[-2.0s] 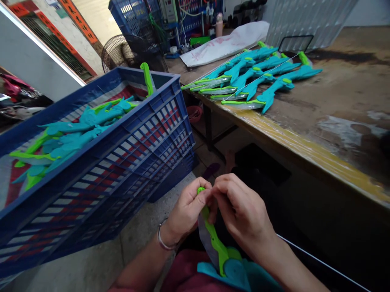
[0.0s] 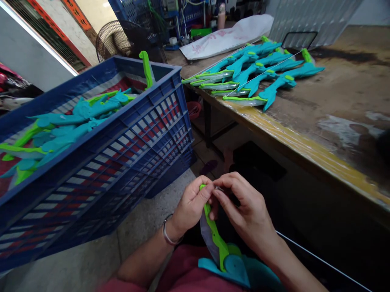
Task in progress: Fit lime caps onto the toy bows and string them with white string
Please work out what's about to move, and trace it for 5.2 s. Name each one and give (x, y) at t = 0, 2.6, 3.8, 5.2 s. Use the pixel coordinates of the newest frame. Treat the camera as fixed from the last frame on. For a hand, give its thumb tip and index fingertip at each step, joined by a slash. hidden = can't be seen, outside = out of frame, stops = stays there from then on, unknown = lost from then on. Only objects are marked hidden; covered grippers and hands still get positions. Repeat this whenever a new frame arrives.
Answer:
teal and lime toy bow: hidden (95, 123) (239, 144) (238, 179)
left hand: (214, 184)/(211, 195) (104, 111)/(97, 113) (274, 138)/(251, 137) (245, 188)/(239, 170)

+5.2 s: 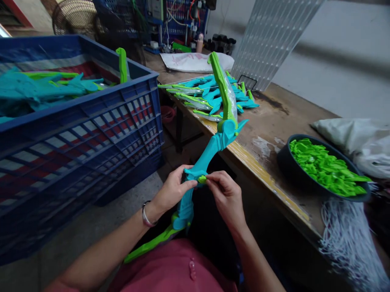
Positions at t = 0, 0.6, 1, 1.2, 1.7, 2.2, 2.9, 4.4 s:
teal and lime toy bow: (195, 175) (194, 181) (196, 184) (198, 184) (185, 162) (172, 148) (180, 156) (187, 155)
lime plastic cap: (202, 178) (200, 183) (200, 187) (203, 188) (180, 160) hidden hidden hidden
left hand: (199, 181)/(197, 168) (200, 184)/(195, 174) (198, 187)/(194, 178) (203, 188)/(198, 180) (185, 150)/(190, 161) (169, 126)/(200, 142) (182, 140)/(187, 165) (181, 137)/(193, 151)
right hand: (208, 179)/(204, 180) (203, 183)/(207, 172) (199, 188)/(201, 186) (204, 191)/(205, 187) (307, 155)/(308, 159) (315, 162)/(313, 166) (192, 165)/(192, 166) (184, 172)/(188, 165)

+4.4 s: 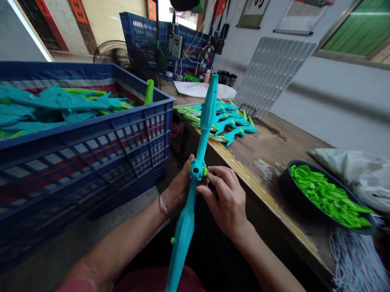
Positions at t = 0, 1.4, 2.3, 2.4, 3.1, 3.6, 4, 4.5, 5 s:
teal and lime toy bow: (197, 170) (226, 258) outside outside (225, 286) (226, 282) (224, 284) stops
lime plastic cap: (205, 171) (228, 247) (229, 282) (228, 282) (229, 274) (229, 269) (225, 266) (225, 271) (225, 270)
left hand: (193, 153)/(203, 167) (241, 283)/(226, 252) (223, 290)/(229, 282) (221, 284)/(227, 282) (223, 278)/(228, 273) (221, 277)/(229, 277) (214, 279)/(212, 285) (216, 281)/(213, 286) (218, 282)/(214, 283)
right hand: (198, 185)/(201, 179) (226, 282)/(233, 268) (231, 287)/(223, 279) (230, 283)/(221, 277) (235, 280)/(222, 268) (240, 273)/(223, 266) (235, 271)/(223, 264) (235, 276)/(223, 270) (235, 272)/(224, 269)

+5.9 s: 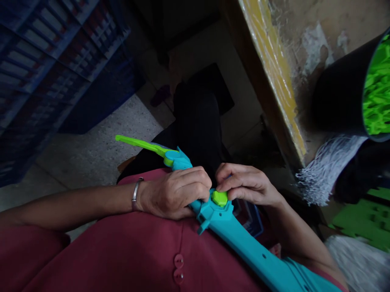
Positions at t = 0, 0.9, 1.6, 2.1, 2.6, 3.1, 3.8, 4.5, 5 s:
teal and lime toy bow: (214, 211) (214, 214) (222, 224) (235, 229) (240, 233) (239, 217) (242, 198) (215, 147) (192, 82)
lime plastic cap: (219, 197) (220, 200) (225, 206) (238, 213) (243, 219) (244, 204) (246, 189) (217, 149) (212, 92)
left hand: (209, 208)/(206, 206) (211, 207)/(222, 207) (211, 221)/(205, 226) unknown
right hand: (231, 202)/(218, 194) (228, 202)/(217, 197) (236, 209)/(223, 202) (251, 219)/(239, 209) (256, 231)/(244, 217) (246, 220)/(234, 188) (243, 190)/(238, 179) (303, 171)/(299, 170) (294, 165)/(292, 159)

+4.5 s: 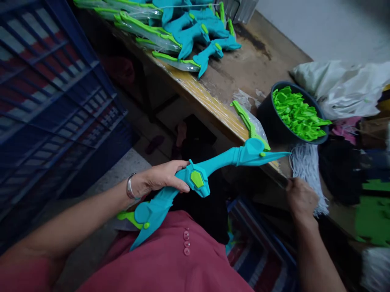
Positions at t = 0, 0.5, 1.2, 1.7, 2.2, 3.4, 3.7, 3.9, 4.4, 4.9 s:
teal and lime toy bow: (195, 177) (159, 145) (170, 173) (77, 142) (120, 180) (84, 202) (97, 206) (100, 206) (100, 204) (94, 201)
lime plastic cap: (197, 178) (172, 146) (177, 176) (92, 142) (122, 187) (85, 214) (95, 220) (99, 219) (96, 217) (91, 214)
white string: hidden (276, 157) (197, 160) (216, 161) (277, 162) (225, 164) (225, 167) stops
left hand: (192, 193)/(195, 178) (188, 158)/(188, 136) (183, 197)/(181, 177) (137, 157)/(138, 136) (176, 168)/(174, 163) (155, 182)/(150, 183) (155, 194)/(152, 197) (147, 194)/(154, 199) (162, 196)/(153, 196) (156, 189)/(150, 189)
right hand: (288, 181)/(286, 182) (254, 177)/(251, 172) (219, 149)/(205, 146) unknown

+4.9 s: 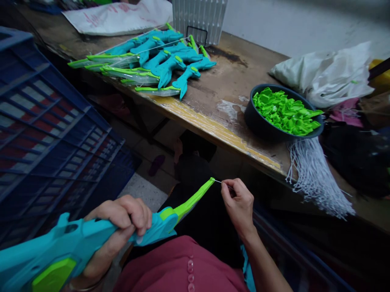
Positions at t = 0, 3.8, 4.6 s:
teal and lime toy bow: (61, 258) (207, 229) (199, 245)
left hand: (136, 226)/(128, 228) (152, 228)/(149, 222) (122, 273)/(128, 223)
right hand: (224, 182)/(221, 186) (150, 207)/(149, 211) (152, 209)/(159, 221)

